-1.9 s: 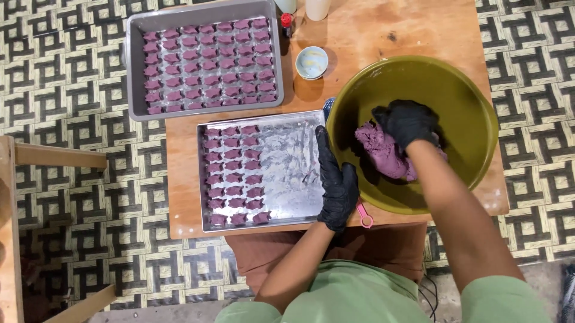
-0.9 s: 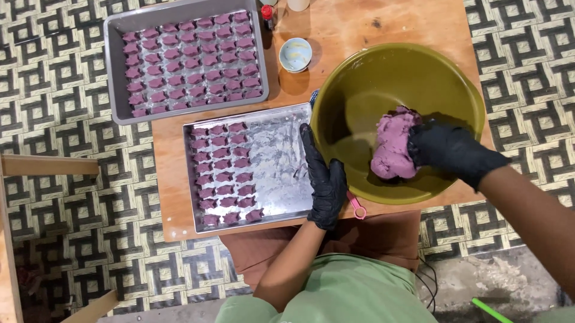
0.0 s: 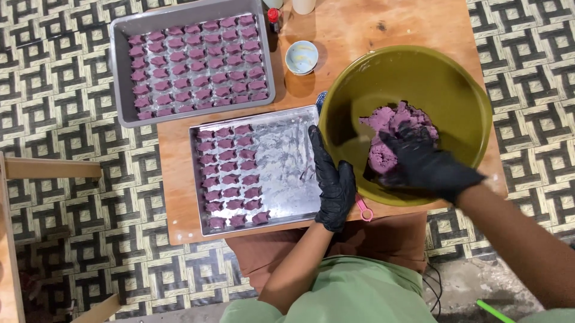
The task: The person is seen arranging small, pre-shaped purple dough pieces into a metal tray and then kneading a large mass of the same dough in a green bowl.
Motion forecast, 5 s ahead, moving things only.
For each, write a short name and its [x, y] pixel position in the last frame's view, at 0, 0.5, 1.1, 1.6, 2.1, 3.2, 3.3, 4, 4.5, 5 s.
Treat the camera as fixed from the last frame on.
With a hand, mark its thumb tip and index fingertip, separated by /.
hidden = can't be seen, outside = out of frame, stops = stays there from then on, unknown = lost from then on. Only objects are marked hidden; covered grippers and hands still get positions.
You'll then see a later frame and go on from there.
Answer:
large lump of purple dough: [397, 136] [395, 133] [429, 114] [389, 145] [377, 148] [403, 132] [379, 141] [374, 154] [373, 148] [365, 155]
right hand: [377, 187]/[379, 129] [379, 142]/[384, 109] [448, 98]/[439, 84] [420, 154]/[409, 108] [390, 157]/[395, 111] [423, 130]/[443, 77] [390, 144]/[390, 114] [340, 132]/[337, 118] [404, 133]/[393, 118] [332, 116]/[340, 113]

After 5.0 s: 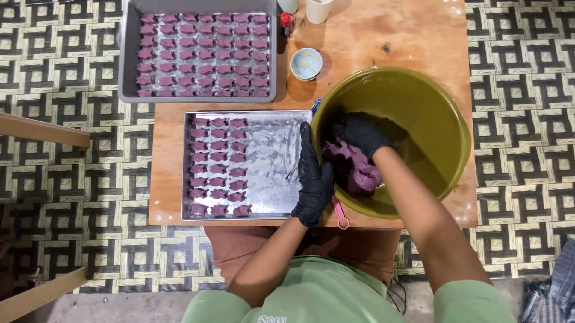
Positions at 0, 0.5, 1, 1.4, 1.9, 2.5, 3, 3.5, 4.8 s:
large lump of purple dough: [353, 164] [367, 165] [369, 162] [367, 160] [373, 163] [375, 161] [402, 167] [384, 167] [381, 161]
right hand: [328, 122]/[336, 121] [361, 190]/[363, 177] [359, 162]/[363, 158] [371, 174]/[369, 157] [374, 131]/[380, 131] [317, 159]/[328, 152] [398, 182]/[410, 148] [372, 179]/[373, 138] [368, 130]/[380, 139]

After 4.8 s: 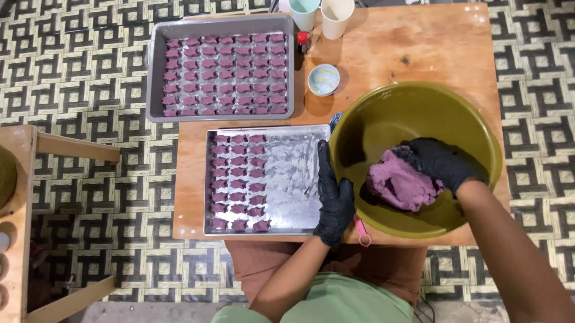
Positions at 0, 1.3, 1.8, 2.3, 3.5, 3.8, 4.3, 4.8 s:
large lump of purple dough: [403, 179] [385, 185] [378, 188] [385, 198] [408, 179] [410, 177] [428, 185] [428, 174]
large green plastic bowl: [415, 160] [421, 170] [420, 172] [419, 170] [420, 169] [419, 168] [421, 165] [419, 162]
left hand: [345, 175]/[323, 148] [356, 165]/[331, 145] [354, 163]/[332, 144] [349, 173]/[330, 143] stops
right hand: [388, 149]/[401, 157] [361, 174]/[367, 153] [360, 157]/[366, 157] [361, 210]/[378, 198] [415, 141]/[424, 136] [366, 161]/[374, 154] [432, 198]/[426, 186] [408, 193]/[440, 145]

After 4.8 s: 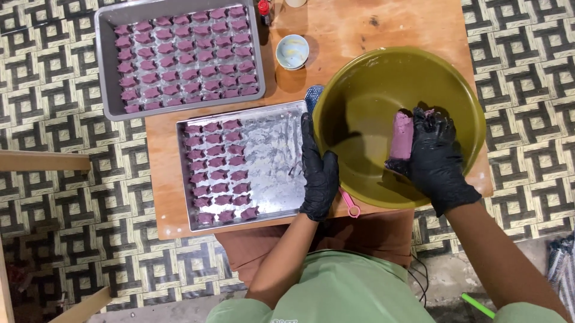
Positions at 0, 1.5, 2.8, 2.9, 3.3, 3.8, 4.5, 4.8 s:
large lump of purple dough: [409, 139] [368, 142] [378, 118] [374, 111] [361, 115] [379, 116] [365, 109] [362, 110]
large green plastic bowl: [399, 127] [401, 127] [398, 123] [398, 122] [396, 120] [394, 120] [393, 113] [395, 119]
right hand: [392, 161]/[418, 108] [353, 170]/[347, 142] [368, 166]/[355, 139] [356, 132]/[344, 116] [343, 120]/[353, 89] [383, 110]/[392, 82] [355, 130]/[349, 96] [333, 127]/[354, 87]

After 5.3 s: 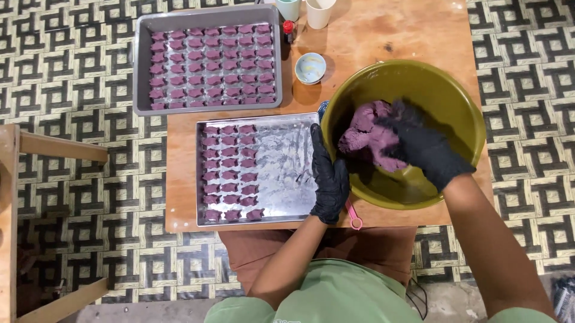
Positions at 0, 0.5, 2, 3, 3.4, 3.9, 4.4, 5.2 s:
large lump of purple dough: [372, 135] [366, 138] [369, 127] [372, 139] [369, 137] [369, 142] [366, 150] [384, 153]
right hand: [373, 156]/[379, 121] [363, 121]/[364, 115] [347, 137]/[351, 111] [387, 153]/[373, 112] [373, 158]/[374, 117] [365, 164]/[376, 132] [350, 115]/[354, 112] [408, 180]/[417, 166]

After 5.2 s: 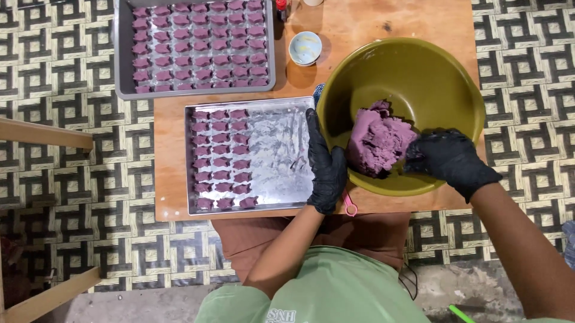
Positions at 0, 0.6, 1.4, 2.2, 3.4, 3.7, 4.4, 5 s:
large lump of purple dough: [381, 139] [374, 140] [379, 145] [365, 137] [366, 135] [369, 136] [362, 133] [369, 136]
left hand: [336, 146]/[312, 115] [335, 146]/[311, 114] [337, 145]/[313, 115] [337, 144]/[312, 115] [335, 144]/[309, 112] [333, 142]/[308, 114] [337, 135]/[310, 111] [332, 146]/[309, 120]
right hand: [405, 167]/[414, 153] [387, 157]/[397, 144] [362, 166]/[355, 155] [370, 123]/[375, 121] [365, 127]/[393, 109] [378, 121]/[397, 121] [343, 133]/[347, 115] [393, 105]/[394, 93]

